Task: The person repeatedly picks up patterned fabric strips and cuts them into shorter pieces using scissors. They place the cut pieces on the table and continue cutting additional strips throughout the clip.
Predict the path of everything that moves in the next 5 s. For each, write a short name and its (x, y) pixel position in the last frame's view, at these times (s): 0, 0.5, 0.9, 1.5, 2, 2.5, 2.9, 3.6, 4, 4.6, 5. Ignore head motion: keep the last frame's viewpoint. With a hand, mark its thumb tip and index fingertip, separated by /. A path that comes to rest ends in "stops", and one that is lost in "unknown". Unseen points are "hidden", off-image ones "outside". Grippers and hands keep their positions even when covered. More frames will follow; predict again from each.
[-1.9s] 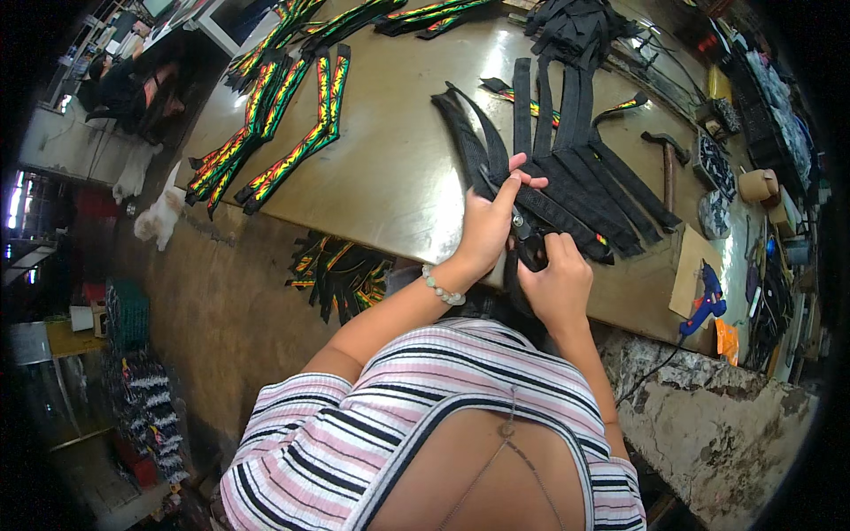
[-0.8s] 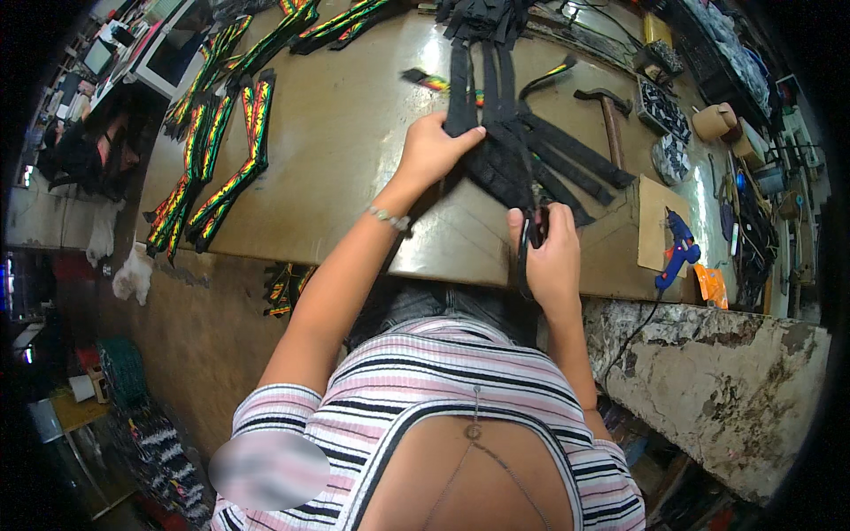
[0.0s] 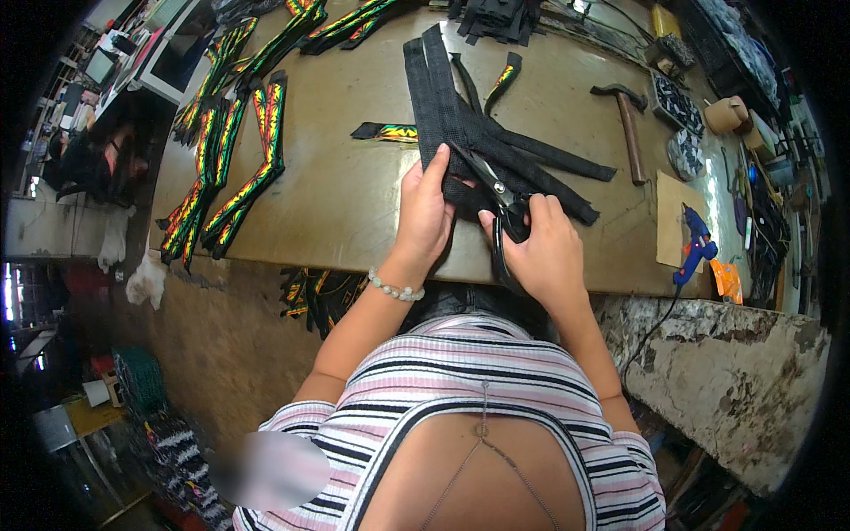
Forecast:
black scissors: (502, 202) (498, 204) (486, 225) (498, 234) (475, 205) (475, 228) (473, 256) (582, 221) (515, 222) (504, 212) (494, 192)
pair of black-backed patterned strips: (449, 153) (441, 167) (432, 159) (427, 164) (439, 159) (438, 179) (217, 124) (272, 165) stops
pair of black-backed patterned strips: (481, 133) (481, 133) (481, 133) (481, 133) (481, 133) (481, 133) (481, 133) (491, 140) (444, 163) (436, 174) (434, 172)
left hand: (439, 148)/(455, 149) (398, 149)/(440, 133) (400, 156)/(438, 127) (398, 154)/(434, 128) (402, 151)/(460, 128) (460, 163)/(472, 147) (249, 137)/(229, 139) (472, 120)/(473, 130) (442, 144)/(448, 140) (429, 148)/(436, 145) (426, 153)/(439, 135)
right hand: (485, 220)/(530, 223) (477, 226)/(520, 219) (474, 250)/(515, 244) (485, 250)/(522, 248) (459, 234)/(504, 214) (464, 241)/(496, 235) (461, 279)/(498, 268) (563, 229)/(550, 234) (490, 241)/(530, 230) (488, 237)/(531, 236) (481, 217)/(524, 210)

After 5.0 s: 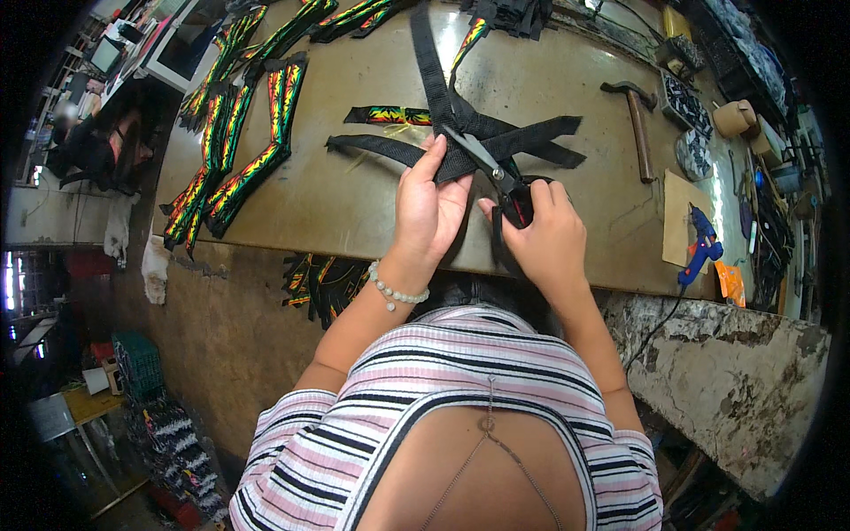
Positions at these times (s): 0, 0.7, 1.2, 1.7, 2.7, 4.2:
black scissors: (502, 183) (498, 241) (500, 239) (481, 220) (512, 225) (472, 195)
pair of black-backed patterned strips: (448, 153) (423, 186) (429, 190) (439, 184) (272, 141) (275, 148)
pair of black-backed patterned strips: (467, 119) (467, 119) (467, 119) (467, 119) (467, 119) (406, 148)
yellow string: (393, 125) (393, 125) (393, 125) (393, 125) (393, 125) (493, 143)
left hand: (436, 142)/(449, 125) (398, 163)/(434, 100) (406, 149)/(440, 103) (457, 160)/(463, 129) (289, 131)/(253, 133) (371, 133)/(403, 100)
right hand: (489, 208)/(532, 203) (484, 270)/(531, 259) (486, 267)/(531, 254) (471, 248)/(512, 232) (499, 243)/(526, 224) (461, 229)/(508, 208)

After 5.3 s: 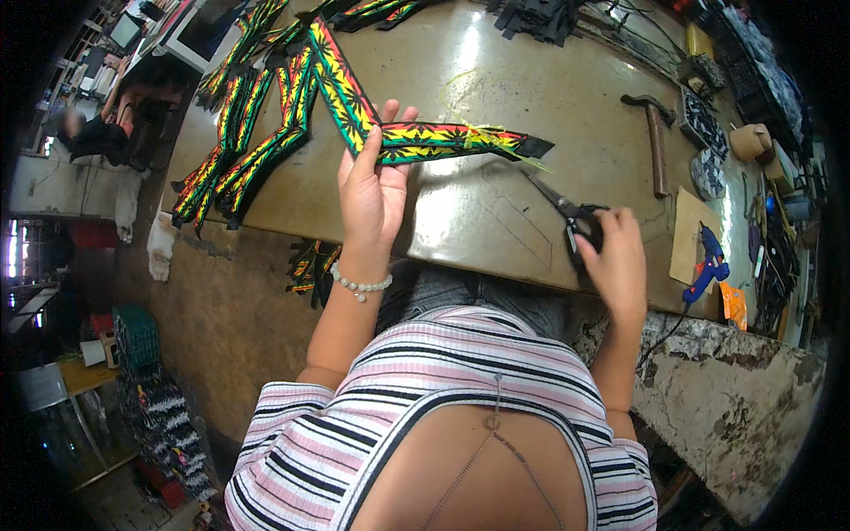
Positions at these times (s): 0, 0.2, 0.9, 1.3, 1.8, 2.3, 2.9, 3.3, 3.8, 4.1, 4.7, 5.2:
pair of black-backed patterned strips: (373, 143) (379, 151) (393, 165) (373, 169) (277, 145) (327, 156) (315, 174) (310, 181) (286, 185) (278, 179) (235, 171) (297, 107)
yellow string: (475, 137) (478, 141) (502, 131) (536, 129) (433, 101) (463, 151) (419, 207) (413, 190) (427, 158) (441, 156) (641, 128) (546, 140)
left hand: (373, 129)/(377, 109) (378, 134)/(382, 109) (397, 152)/(398, 125) (377, 154)/(376, 128) (271, 123)/(270, 98) (329, 138)/(329, 105) (298, 145)/(314, 109) (262, 153)/(268, 139) (246, 157)/(276, 129) (216, 162)/(278, 108) (191, 181)/(192, 143) (260, 115)/(283, 100)
right hand: (579, 228)/(597, 217) (584, 182)/(596, 161) (533, 135)/(542, 122) (626, 113)/(607, 117) (688, 138)/(694, 130) (462, 142)/(465, 137) (422, 201)/(414, 190) (420, 199)/(415, 190) (490, 143)/(498, 137) (501, 133)/(507, 129) (674, 139)/(672, 138) (590, 157)/(592, 155)

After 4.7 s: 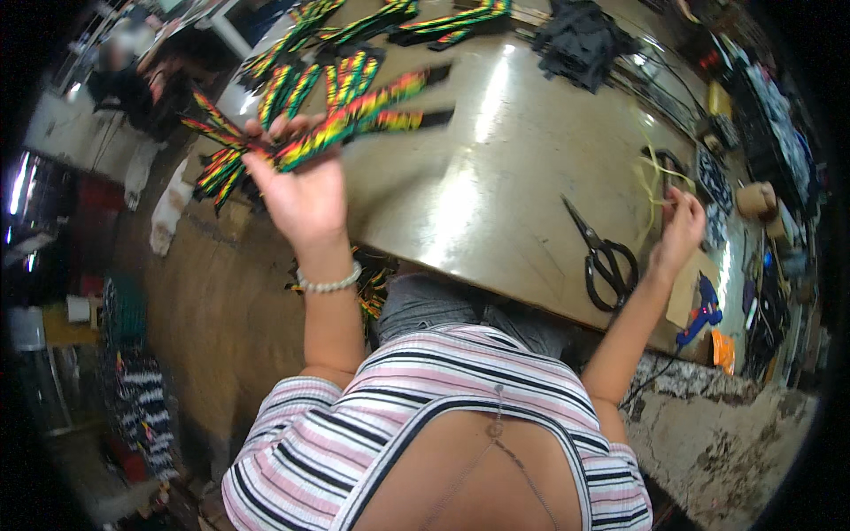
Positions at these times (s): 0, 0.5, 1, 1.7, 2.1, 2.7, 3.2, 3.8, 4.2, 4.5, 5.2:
pair of black-backed patterned strips: (283, 154) (341, 107) (331, 125) stops
yellow string: (657, 179) (575, 179) (442, 268) (408, 291) (288, 266) (301, 260) (402, 257) hidden hidden hidden hidden
bundle of patterned strips: (369, 285) (369, 285) (369, 285) (369, 285) (369, 285) (369, 285) (369, 285) (369, 285) (369, 285) (277, 256) (315, 249)
left hand: (235, 154)/(247, 115) (305, 108)/(328, 98) (375, 264)/(389, 266) (325, 270)/(323, 272) (201, 249)/(198, 234) (239, 240)/(233, 235) (258, 197)/(254, 194) (153, 289)/(155, 272) (343, 303)/(347, 300) (362, 291)/(352, 284) (376, 274)/(368, 266)
right hand: (685, 192)/(683, 191) (610, 200)/(612, 199) (510, 247)/(511, 246) (502, 307)/(504, 306) (392, 297)/(387, 288) (369, 276)/(356, 269) (397, 277)/(403, 275) (262, 226)/(256, 146) (262, 157)/(267, 102) (244, 139)/(252, 102) (246, 147)/(257, 119)

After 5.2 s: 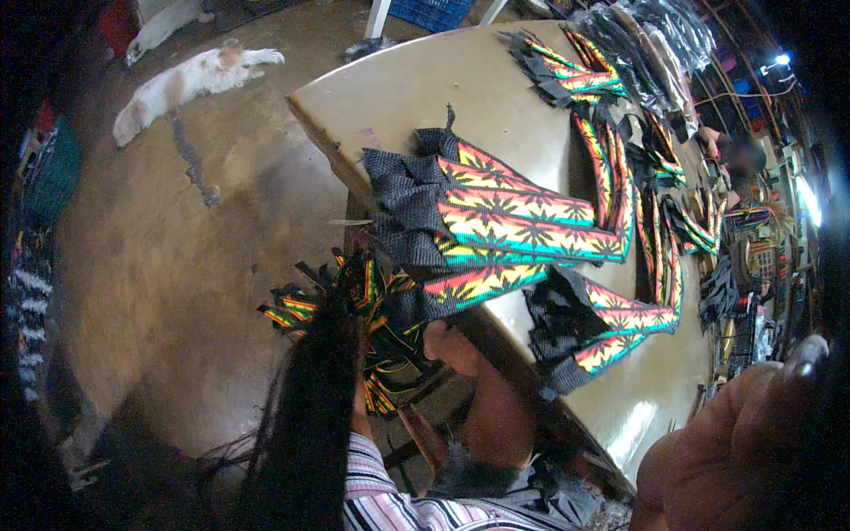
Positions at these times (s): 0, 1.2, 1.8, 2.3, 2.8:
bundle of patterned strips: (365, 319) (443, 415) (436, 410) outside outside
left hand: (369, 339)/(360, 324) (374, 384)/(370, 399) (372, 405)/(369, 420) (491, 529)/(480, 526) (529, 521)/(518, 511)

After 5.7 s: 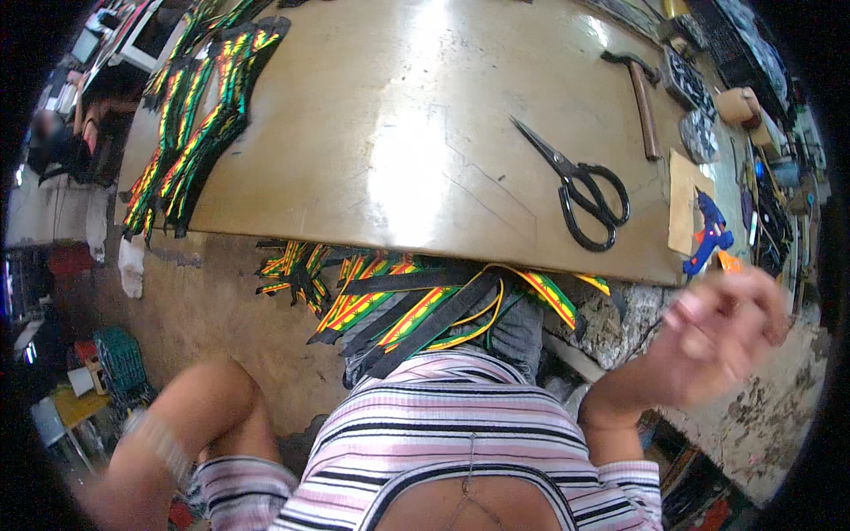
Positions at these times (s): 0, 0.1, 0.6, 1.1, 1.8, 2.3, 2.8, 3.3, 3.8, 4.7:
black scissors: (571, 178) (571, 178) (629, 179) (633, 184) (633, 184) (633, 184) (633, 184) (633, 184) (633, 184) hidden
bundle of patterned strips: (418, 303) (418, 303) (419, 304) (188, 356) (132, 304) (127, 338) (118, 233) hidden hidden (597, 97)
left hand: (42, 375)/(35, 344) (248, 301)/(292, 294) (463, 317)/(447, 292) unknown
right hand: (725, 296)/(748, 266) (634, 221)/(644, 196) (641, 204)/(652, 191) (318, 336)/(290, 231) (226, 228)/(203, 224) (198, 153)/(187, 83) (199, 303)/(190, 279) unknown

